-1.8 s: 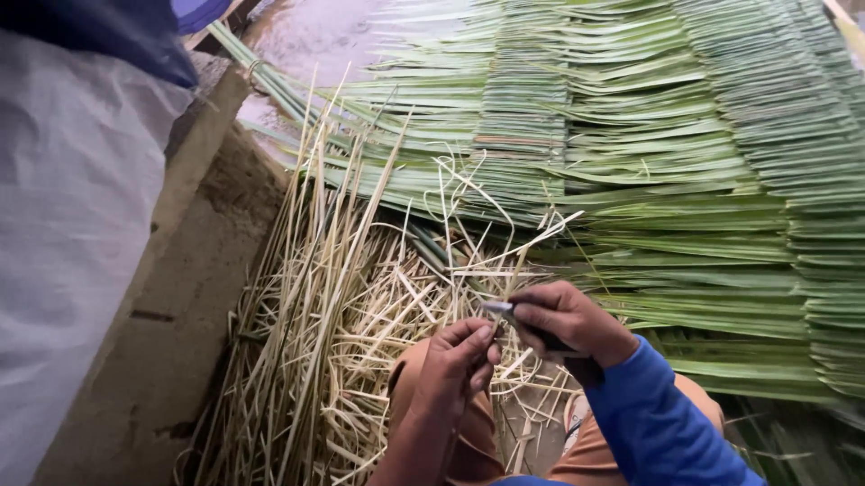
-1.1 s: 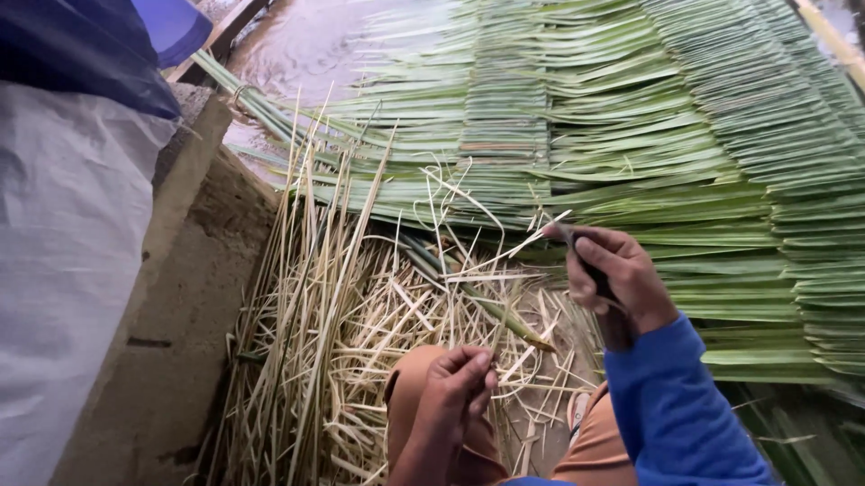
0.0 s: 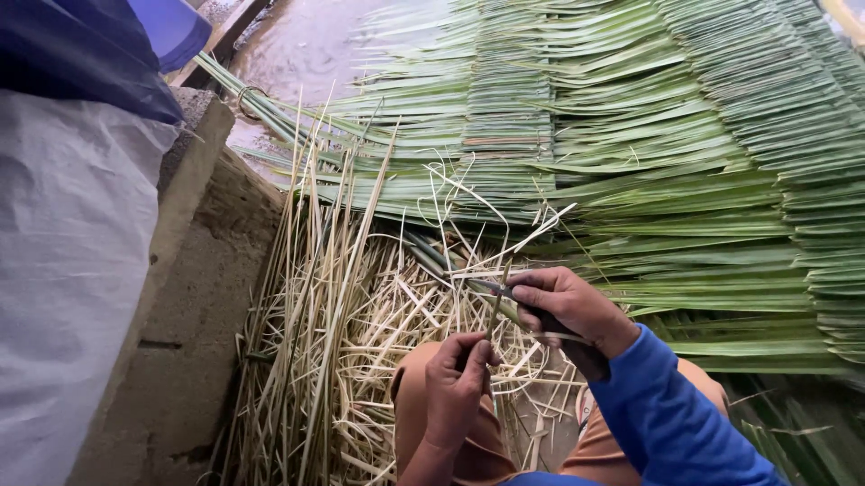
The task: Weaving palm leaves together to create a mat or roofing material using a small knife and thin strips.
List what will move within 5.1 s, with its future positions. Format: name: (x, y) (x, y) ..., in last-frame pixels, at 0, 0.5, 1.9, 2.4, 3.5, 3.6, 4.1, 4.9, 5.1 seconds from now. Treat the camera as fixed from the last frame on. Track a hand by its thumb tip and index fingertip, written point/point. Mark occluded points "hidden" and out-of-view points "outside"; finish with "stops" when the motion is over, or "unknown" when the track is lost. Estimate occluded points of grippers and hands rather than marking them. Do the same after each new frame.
small knife with dark handle: (543, 320) (550, 308) (549, 324) (549, 329) (557, 327) (557, 328) (556, 326) (576, 302) (562, 321)
thin palm strip: (489, 335) (486, 340) (494, 309) (496, 315) (510, 328) (510, 329) (511, 334) (500, 314) (503, 308)
left hand: (487, 349)/(491, 339) (485, 356)/(489, 344) (493, 299)/(497, 300) (498, 308)/(503, 313) (508, 324)/(514, 318) (509, 324)/(514, 320) (510, 332)/(514, 328) (498, 315)/(500, 311) (500, 307)/(503, 304)
right hand: (521, 294)/(504, 291) (525, 282)/(509, 283) (524, 297)/(502, 285) (522, 302)/(495, 286) (536, 319)/(539, 324) (537, 319)/(540, 325) (535, 318)/(543, 326) (550, 272)/(549, 284) (534, 289)/(532, 302)

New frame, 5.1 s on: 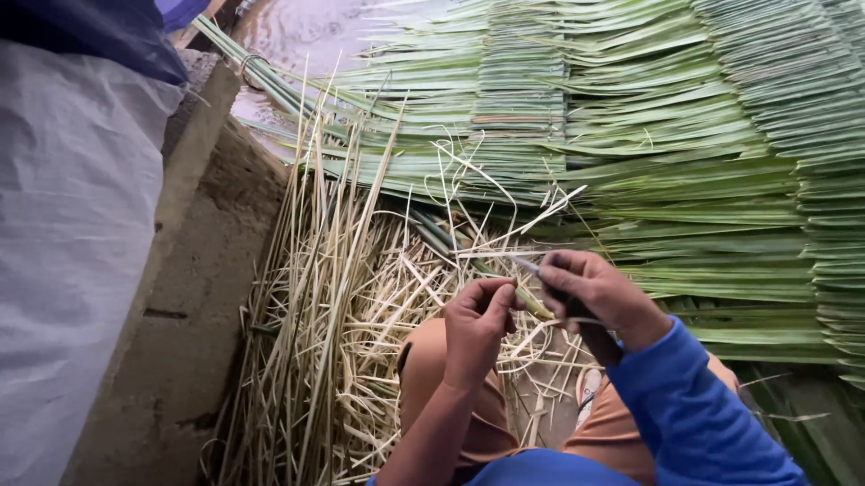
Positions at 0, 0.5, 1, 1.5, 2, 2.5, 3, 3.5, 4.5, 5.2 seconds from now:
small knife with dark handle: (573, 302) (557, 321) (564, 324) (580, 320) (557, 337) (563, 335) (565, 334) (626, 307) (616, 290) (556, 366)
thin palm strip: (514, 288) (511, 291) (517, 294) (512, 288) (507, 289) (512, 290) (519, 290) (509, 289) (526, 295) (457, 334)
left hand: (511, 286)/(514, 283) (513, 285)/(515, 284) (516, 290)/(518, 289) (508, 290)/(512, 285) (512, 283)/(515, 279) (518, 285)/(516, 284) (523, 290)/(519, 286) (510, 293)/(511, 282) (523, 305)/(527, 295) (456, 319)/(473, 325)
right hand: (545, 269)/(543, 282) (536, 285)/(531, 298) (540, 287)/(537, 302) (561, 263)/(561, 272) (536, 288)/(531, 302) (539, 289)/(535, 304) (548, 290)/(545, 306) (614, 266)/(608, 271) (591, 253)/(566, 236) (526, 324)/(516, 328)

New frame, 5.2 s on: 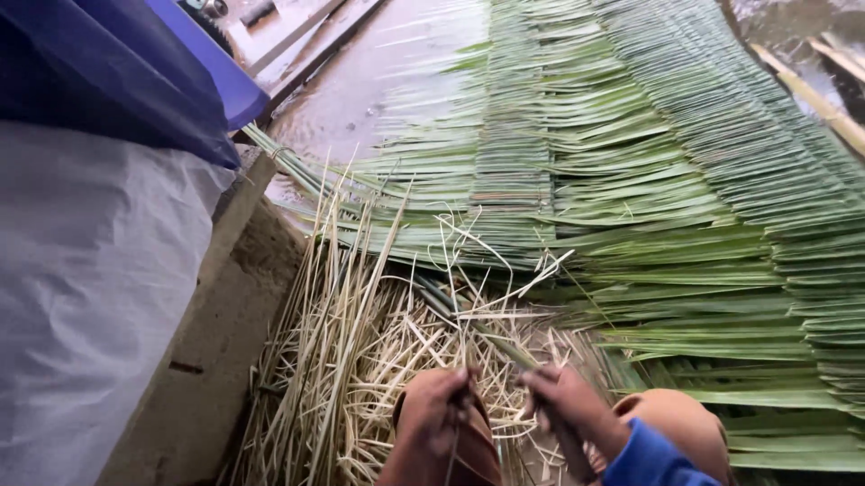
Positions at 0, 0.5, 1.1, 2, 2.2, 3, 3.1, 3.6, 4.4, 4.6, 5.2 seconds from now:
small knife with dark handle: (557, 421) (550, 485) (531, 326) (536, 299) (535, 305) (565, 311) (570, 335) (564, 356) (556, 358) stops
thin palm strip: (464, 385) (462, 342) (480, 359) (510, 322) (507, 328) (515, 327) (514, 328) (520, 338) (518, 336) (517, 337) (510, 350)
left hand: (463, 370)/(477, 376) (462, 342)/(464, 315) (476, 361)/(487, 341) (513, 326)/(514, 311) (510, 327)/(512, 314) (517, 323)/(515, 322) (516, 327)/(516, 324) (515, 339)/(519, 339) (516, 337)/(520, 339) (515, 341)/(517, 341) (506, 352)/(511, 353)
right hand: (527, 379)/(517, 384) (559, 469)/outside (524, 299)/(517, 325) (523, 309)/(541, 318) (517, 311)/(537, 322) (555, 295)/(544, 285) (557, 300)/(541, 289) (545, 328)/(523, 312) (538, 333)/(518, 322) (537, 333)/(518, 322) (530, 334)/(510, 329)

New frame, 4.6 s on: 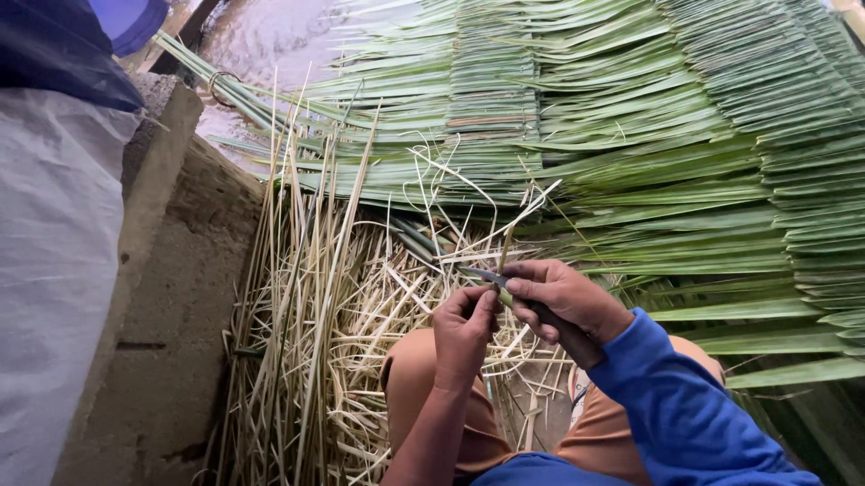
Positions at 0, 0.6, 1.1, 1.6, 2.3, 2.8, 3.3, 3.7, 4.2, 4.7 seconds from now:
small knife with dark handle: (538, 309) (538, 310) (539, 307) (560, 298) (550, 308) (536, 308) (581, 247) (565, 286) (571, 283) (544, 305)
thin palm strip: (495, 289) (488, 304) (495, 294) (504, 297) (507, 300) (496, 297) (502, 316) (483, 304) (479, 277) (502, 289)
left hand: (493, 293)/(495, 293) (483, 307)/(489, 307) (490, 300)/(496, 298) (502, 304)/(506, 303) (501, 307)/(507, 309) (491, 304)/(497, 308) (501, 324)/(505, 322) (477, 308)/(483, 305) (475, 278)/(476, 272) (496, 284)/(497, 280)
right hand: (517, 283)/(495, 271) (509, 287)/(486, 282) (510, 285)/(495, 287) (529, 274)/(505, 261) (519, 284)/(501, 290) (509, 286)/(492, 292) (562, 212)/(537, 211) (540, 255)/(535, 267) (555, 245)/(534, 237) (528, 276)/(504, 264)

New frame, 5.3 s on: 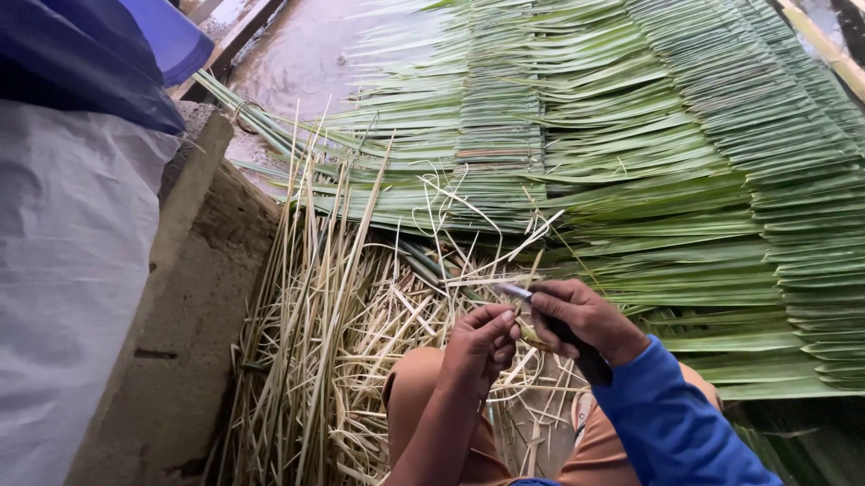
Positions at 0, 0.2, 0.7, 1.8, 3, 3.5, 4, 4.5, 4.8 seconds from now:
small knife with dark handle: (558, 328) (575, 301) (560, 334) (595, 294) (588, 298) (537, 354) (541, 308) (520, 284) (535, 236)
thin palm strip: (514, 313) (518, 321) (513, 318) (512, 317) (519, 338) (475, 299) (466, 320) (490, 308) (491, 273)
left hand: (506, 312)/(511, 307) (509, 324)/(515, 318) (502, 322)/(507, 316) (503, 322)/(514, 321) (512, 343)/(520, 339) (478, 304)/(477, 293) (482, 286)/(482, 276) (495, 280)/(498, 267) (493, 252)/(495, 237)
right hand: (541, 298)/(515, 289) (557, 269)/(525, 255) (538, 310)/(509, 302) (577, 266)/(552, 242) (564, 278)/(558, 283) (527, 351)/(543, 367) (527, 305)/(537, 311) (524, 288)/(522, 294) (523, 243)/(533, 253)

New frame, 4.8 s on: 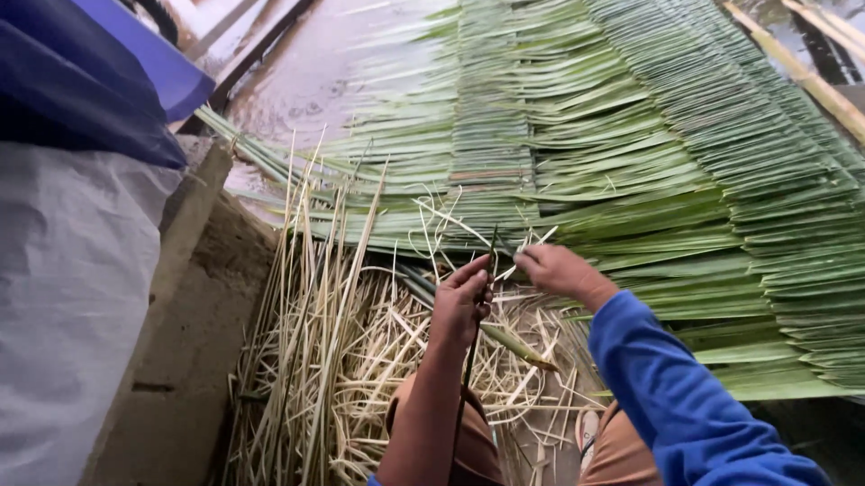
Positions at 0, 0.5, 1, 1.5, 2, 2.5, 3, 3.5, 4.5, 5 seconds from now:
small knife with dark handle: (524, 257) (527, 261) (528, 274) (530, 280) (535, 286) (534, 296) (542, 305) (537, 307) stops
thin palm strip: (482, 294) (495, 299) (499, 304) (501, 300) (505, 307) (507, 316) (514, 323) stops
left hand: (483, 274)/(485, 259) (499, 282)/(502, 267) (502, 293)/(506, 275) (503, 299)/(509, 283) (502, 307)/(512, 291) (506, 316)/(517, 303) (517, 322)/(526, 313) (514, 328)/(524, 318) stops
right hand: (513, 264)/(523, 273) (507, 266)/(528, 271) (502, 290)/(526, 285) (507, 296)/(527, 295) (511, 299)/(536, 303) (519, 307)/(536, 312) (525, 321)/(541, 319) stops

